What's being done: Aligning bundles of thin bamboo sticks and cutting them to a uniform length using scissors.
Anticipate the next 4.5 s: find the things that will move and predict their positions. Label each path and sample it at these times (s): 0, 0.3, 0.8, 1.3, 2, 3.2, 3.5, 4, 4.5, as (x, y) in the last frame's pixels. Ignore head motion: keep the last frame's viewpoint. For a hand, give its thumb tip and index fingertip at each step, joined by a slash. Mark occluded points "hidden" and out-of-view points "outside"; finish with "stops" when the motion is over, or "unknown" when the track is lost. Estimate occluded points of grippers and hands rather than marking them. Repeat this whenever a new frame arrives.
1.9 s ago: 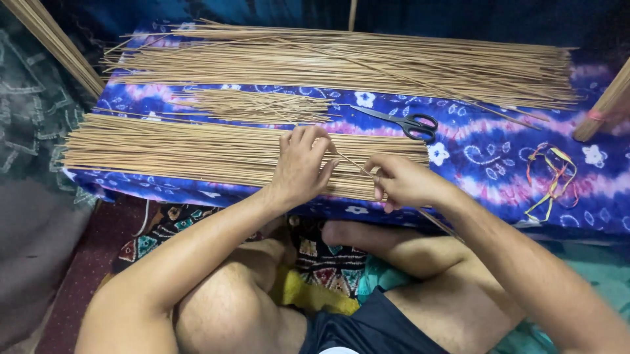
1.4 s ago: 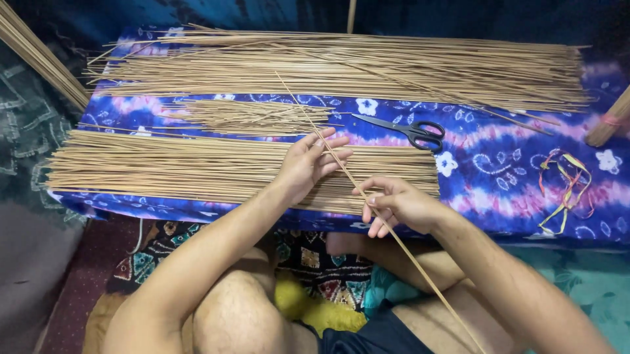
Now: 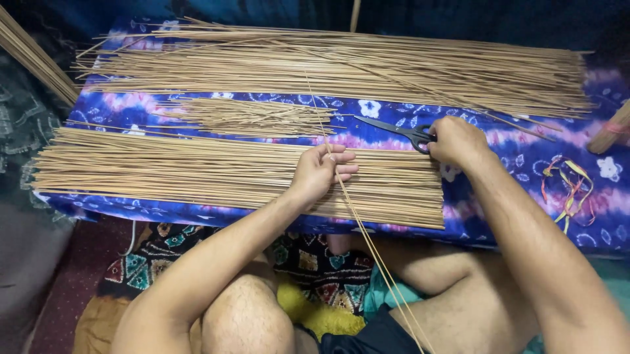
black-handled scissors: (408, 134) (410, 135) (411, 124) (370, 143) (360, 144) (368, 144) (386, 124) (399, 128) (402, 130)
long split bamboo stick: (358, 221) (356, 217) (355, 217) (354, 216) (354, 217) (369, 249) (370, 250) (377, 243) (393, 233)
left hand: (330, 156)/(340, 148) (330, 157)/(341, 148) (335, 159)/(345, 151) (334, 160)/(346, 152) (335, 161)/(347, 152) (338, 161)/(350, 154) (335, 160)/(346, 151) (329, 151)/(340, 141) (299, 129)/(305, 114)
right hand: (432, 151)/(433, 139) (427, 144)/(428, 137) (423, 155)/(439, 146) (376, 162)/(409, 151) (367, 162)/(401, 149) (376, 164)/(407, 151) (397, 138)/(412, 134) (419, 145)/(420, 131) (355, 180)/(349, 192)

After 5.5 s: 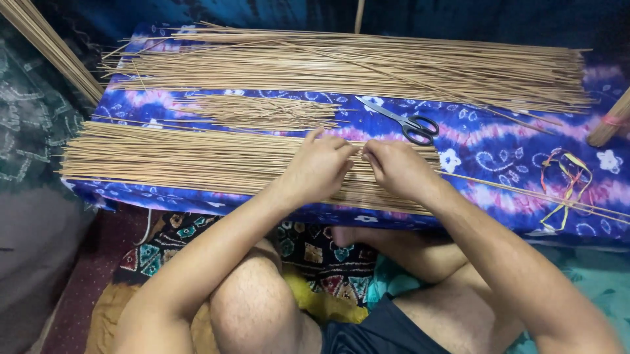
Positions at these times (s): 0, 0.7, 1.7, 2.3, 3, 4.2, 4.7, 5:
long split bamboo stick: (472, 180) (447, 164) (343, 146) (278, 138) (255, 129) (258, 127) (254, 127) hidden
left hand: (349, 165)/(354, 155) (313, 154)/(316, 155) (323, 150)/(323, 150) (329, 152)/(330, 152) (346, 141)/(345, 142) (348, 146)/(347, 141) (344, 147)/(341, 143) (288, 123)/(285, 120)
right hand: (370, 158)/(371, 162) (409, 162)/(406, 160) (411, 158)/(412, 158) (400, 156)/(404, 161) (438, 148)/(430, 144) (445, 155)/(441, 148) (441, 154)/(437, 146) (369, 141)/(364, 136)

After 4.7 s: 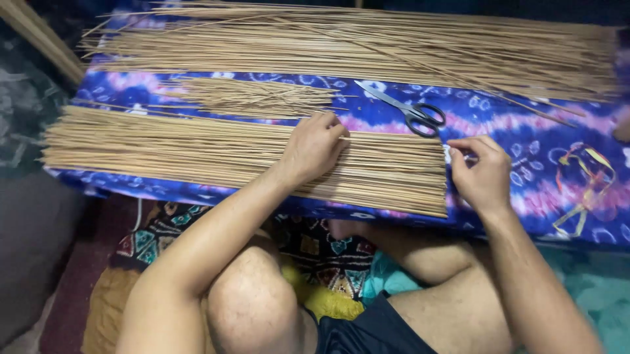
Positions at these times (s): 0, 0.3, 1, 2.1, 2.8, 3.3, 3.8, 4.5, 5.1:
long thin bamboo stick: (411, 62) (411, 62) (411, 62) (411, 62) (411, 62) (411, 62) (406, 58) (430, 85) (405, 109)
short bamboo offcut: (113, 55) (110, 55) (102, 57) (129, 66) hidden hidden hidden hidden hidden
left hand: (345, 143)/(342, 139) (284, 115)/(281, 112) (128, 80)/(122, 84) (136, 73)/(133, 70) (282, 58)/(282, 51) (313, 28)/(311, 17) (330, 44)/(327, 45) (304, 63)/(297, 46) (314, 68)/(312, 60)
right hand: (452, 154)/(448, 145) (372, 139)/(367, 133) (270, 120)/(270, 117) (318, 119)/(317, 115) (349, 116)/(347, 111) (412, 71)/(412, 71) (425, 67)/(426, 65) (475, 103)/(468, 98) (461, 131)/(456, 126)

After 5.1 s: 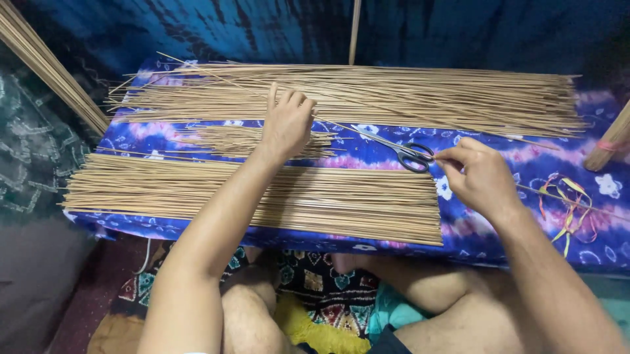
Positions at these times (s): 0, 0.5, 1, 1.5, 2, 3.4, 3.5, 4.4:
long thin bamboo stick: (394, 145) (330, 164) (271, 155) (245, 150) (244, 165) (252, 174) stops
left hand: (313, 112)/(311, 105) (344, 163)/(340, 163) (376, 176)/(372, 177) (355, 164)/(353, 164) (341, 172)/(342, 166) (343, 172)/(348, 176) stops
right hand: (444, 162)/(440, 158) (409, 178)/(404, 172) (405, 184)/(400, 179) (439, 180)/(434, 175) (431, 179)/(428, 173) (431, 170)/(443, 154) (430, 170)/(443, 153) (438, 171)/(464, 148)

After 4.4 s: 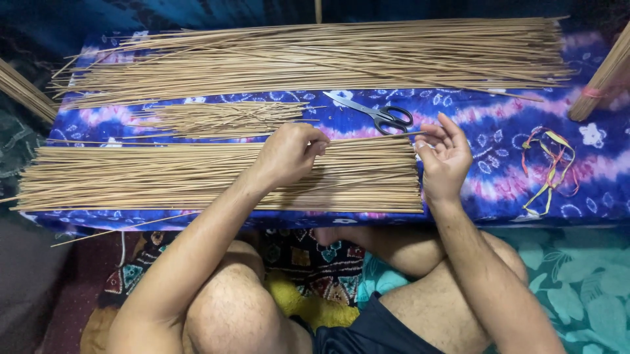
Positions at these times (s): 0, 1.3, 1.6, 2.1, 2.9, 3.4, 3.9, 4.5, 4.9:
long thin bamboo stick: (217, 160) (270, 147) (318, 141) (366, 164) (376, 166) (378, 163) (353, 188) (334, 190) (330, 181)
left hand: (321, 147)/(324, 151) (341, 159)/(336, 162) (316, 142)/(314, 143) (328, 152)/(325, 154) (328, 153)/(329, 156) (297, 122)/(297, 121) (296, 125)/(304, 111) (294, 136)/(302, 123) (300, 136)/(307, 120)
right hand: (418, 142)/(444, 115) (368, 169)/(363, 165) (426, 169)/(422, 165) (391, 171)/(380, 166) (396, 178)/(389, 175) (407, 184)/(396, 185) (373, 207)/(363, 205) (403, 122)/(405, 116) (394, 132)/(399, 120)

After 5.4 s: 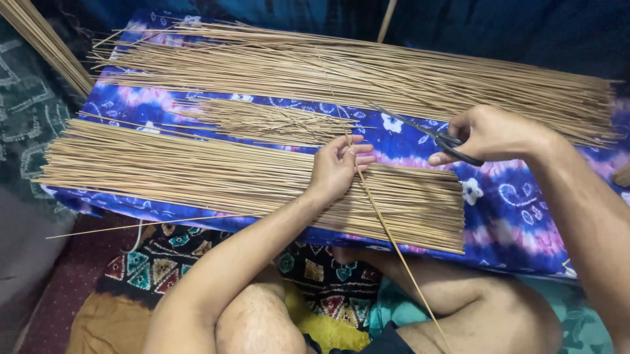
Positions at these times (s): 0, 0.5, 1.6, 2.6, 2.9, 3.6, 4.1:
black-handled scissors: (434, 135) (397, 126) (386, 130) (390, 129) (416, 122) (420, 142) (420, 142)
long thin bamboo stick: (372, 201) (374, 204) (374, 204) (391, 245) (392, 246) (417, 241) (455, 189)
left hand: (354, 153)/(361, 140) (356, 152)/(366, 140) (357, 154)/(369, 141) (358, 154)/(370, 142) (359, 153)/(368, 143) (339, 125)/(346, 111) (278, 114)/(269, 96)
right hand: (435, 165)/(461, 156) (409, 153)/(441, 139) (403, 152)/(429, 136) (411, 150)/(425, 133) (420, 146)/(444, 131) (381, 173)/(367, 179) (443, 188)/(432, 195)

